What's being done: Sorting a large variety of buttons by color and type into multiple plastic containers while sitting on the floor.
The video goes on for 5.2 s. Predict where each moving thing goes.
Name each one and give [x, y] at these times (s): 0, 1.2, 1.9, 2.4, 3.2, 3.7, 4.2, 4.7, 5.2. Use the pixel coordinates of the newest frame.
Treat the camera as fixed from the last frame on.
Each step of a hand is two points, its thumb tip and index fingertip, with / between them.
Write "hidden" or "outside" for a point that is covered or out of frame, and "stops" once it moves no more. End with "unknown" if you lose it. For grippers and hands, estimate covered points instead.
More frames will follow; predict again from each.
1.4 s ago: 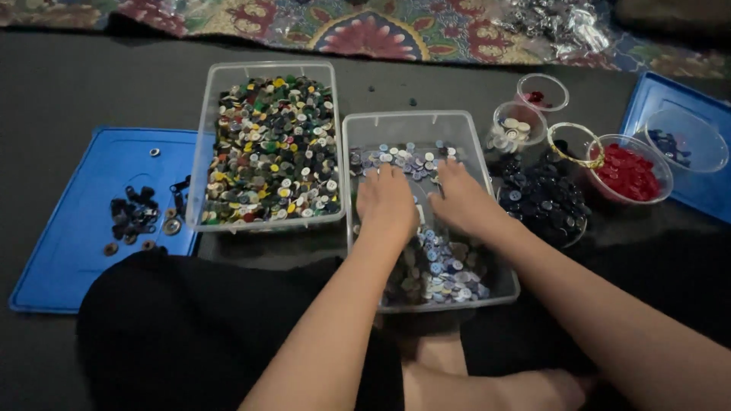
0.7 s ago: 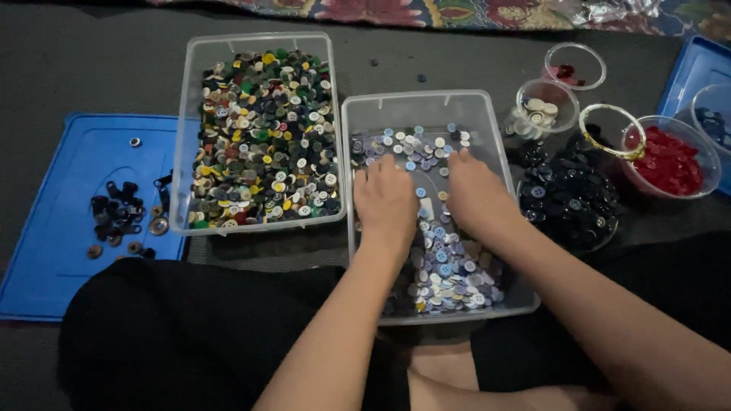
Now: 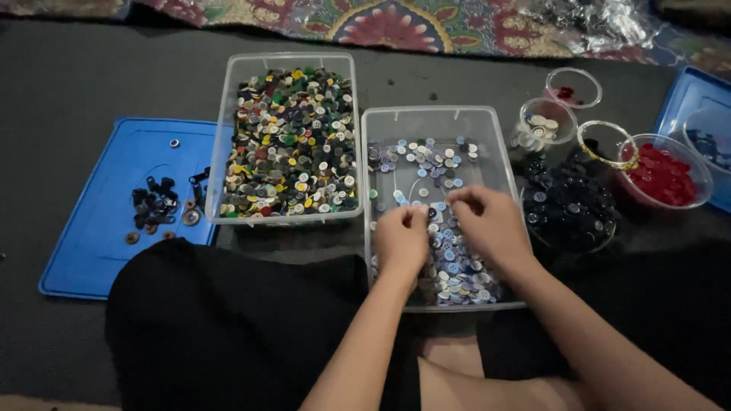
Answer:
pile of blue and white buttons: [440, 223] [437, 243] [431, 249] [420, 237] [427, 226] [429, 236] [432, 234] [426, 235] [436, 236]
left hand: [426, 211]/[432, 226] [453, 287]/[424, 246] [407, 258]/[387, 202] [449, 292]/[460, 258] [402, 261]/[407, 259] [429, 233]/[438, 249] [426, 272]/[430, 252] [420, 254]/[406, 230] [419, 265]/[418, 257]
right hand: [458, 211]/[448, 205] [474, 265]/[481, 268] [474, 239]/[461, 219] [482, 236]/[464, 214] [443, 259]/[437, 244] [453, 232]/[444, 224] [469, 236]/[462, 228] [457, 256]/[449, 244] [433, 254]/[434, 257]

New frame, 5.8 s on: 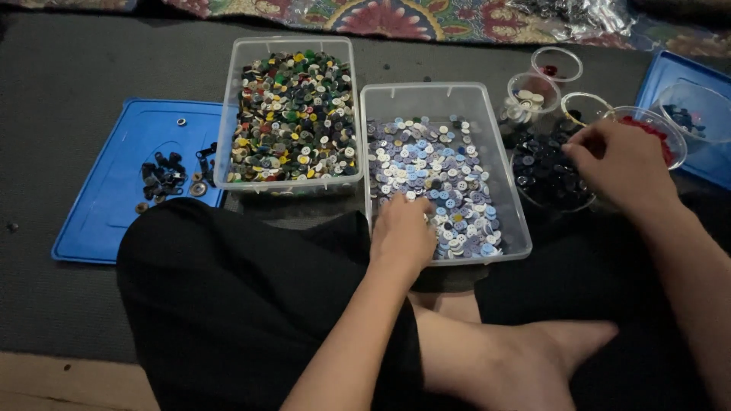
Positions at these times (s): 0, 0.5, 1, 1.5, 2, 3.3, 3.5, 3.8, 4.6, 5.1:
small dark button: [436, 185] [441, 183] [454, 192] hidden hidden hidden hidden hidden hidden hidden
left hand: [429, 228]/[430, 212] [435, 216]/[438, 214] [454, 197]/[447, 203] [408, 212]/[400, 201] [439, 244]/[420, 237] [435, 230]/[435, 228] [417, 192]/[418, 163] [419, 207]/[389, 177] [411, 199]/[397, 178] [414, 201]/[402, 181]
right hand: [577, 152]/[583, 151] [582, 151]/[582, 134] [469, 206]/[459, 193] [561, 169]/[580, 142] [458, 234]/[469, 235] [449, 210]/[444, 212] [465, 193]/[455, 169] [462, 200]/[457, 170] [440, 212]/[440, 200] [435, 209]/[435, 186]

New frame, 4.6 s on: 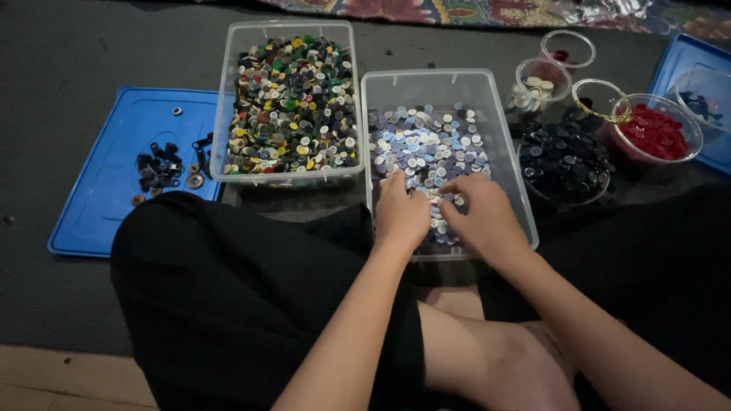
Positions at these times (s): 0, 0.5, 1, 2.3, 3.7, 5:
left hand: [413, 193]/[399, 171] [416, 195]/[403, 175] [447, 214]/[452, 204] [420, 193]/[430, 171] [421, 227]/[431, 184] [411, 222]/[397, 177]
right hand: [443, 206]/[442, 194] [438, 203]/[438, 180] [448, 212]/[448, 180] [480, 184]/[472, 164] [463, 222]/[467, 245] [445, 212]/[435, 176]

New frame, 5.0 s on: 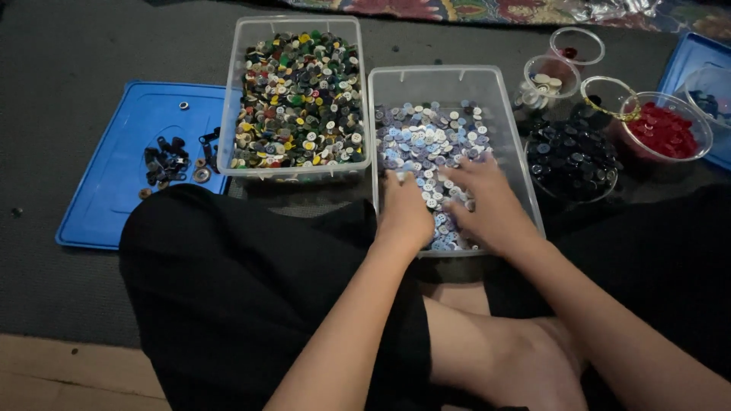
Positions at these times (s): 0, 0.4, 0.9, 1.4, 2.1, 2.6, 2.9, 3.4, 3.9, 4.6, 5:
pile of blue and white buttons: [436, 167] [438, 170] [441, 168] [443, 158] [439, 158] [436, 160] [433, 164] [424, 152] [435, 158] [444, 172] [440, 155]
left hand: [416, 218]/[401, 173] [407, 204]/[406, 153] [418, 204]/[405, 166] [417, 179]/[391, 163] [411, 163]/[389, 163] [419, 189]/[400, 166] [426, 196]/[433, 183] [472, 198]/[467, 167] [455, 214]/[445, 212] [409, 188]/[393, 147] [420, 163]/[394, 131]
right hand: [450, 208]/[439, 171] [494, 192]/[471, 167] [480, 199]/[456, 176] [424, 220]/[411, 182] [417, 247]/[408, 225] [456, 208]/[461, 172] [456, 198]/[451, 198] [484, 176]/[473, 171] [478, 189]/[472, 192] [508, 137]/[500, 127] [475, 189]/[459, 166]

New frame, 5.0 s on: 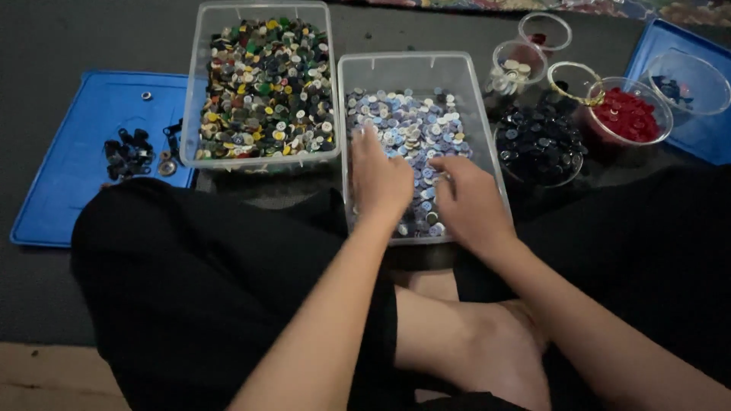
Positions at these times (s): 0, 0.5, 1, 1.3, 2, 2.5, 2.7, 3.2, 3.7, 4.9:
pile of blue and white buttons: [411, 151] [405, 151] [411, 153] [415, 157] [413, 161] [413, 161] [423, 167] [423, 167] [423, 167] [411, 157]
left hand: [390, 158]/[364, 126] [442, 173]/[449, 172] [407, 198]/[416, 150] [383, 190]/[376, 156] [423, 170]/[417, 161] [425, 163]/[430, 158] [405, 173]/[408, 166] [393, 179]/[397, 172] [397, 181]/[392, 163] [426, 183]/[424, 187]
right hand: [445, 184]/[428, 162] [458, 179]/[441, 182] [454, 180]/[436, 184] [455, 176]/[437, 182] [444, 170]/[439, 165] [442, 169]/[440, 171] [512, 129]/[516, 137] [559, 139]/[570, 148] [536, 135]/[539, 118] [435, 191]/[429, 182]

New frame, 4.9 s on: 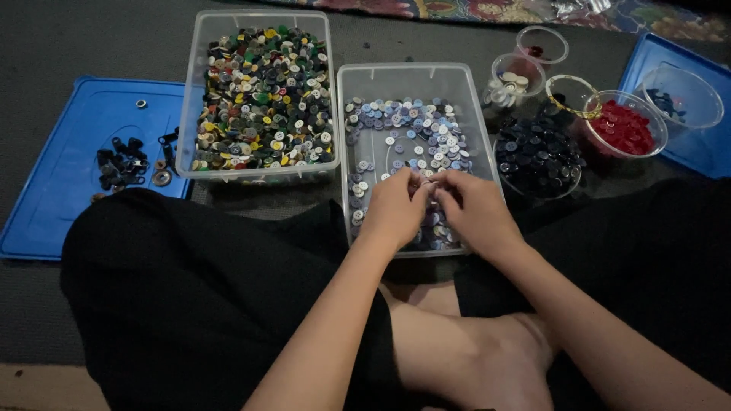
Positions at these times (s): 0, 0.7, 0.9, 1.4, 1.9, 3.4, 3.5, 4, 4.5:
left hand: [428, 189]/[425, 192] [414, 170]/[424, 175] [409, 169]/[422, 174] [429, 166]/[434, 179] [395, 173]/[394, 159] [394, 180]/[381, 164] stops
right hand: [436, 197]/[430, 187] [455, 172]/[443, 161] [461, 169]/[446, 158] [431, 181]/[432, 165] [456, 161]/[447, 168] [421, 157]/[426, 151] [420, 158]/[427, 147] [429, 140]/[432, 144] [522, 121]/[524, 117]

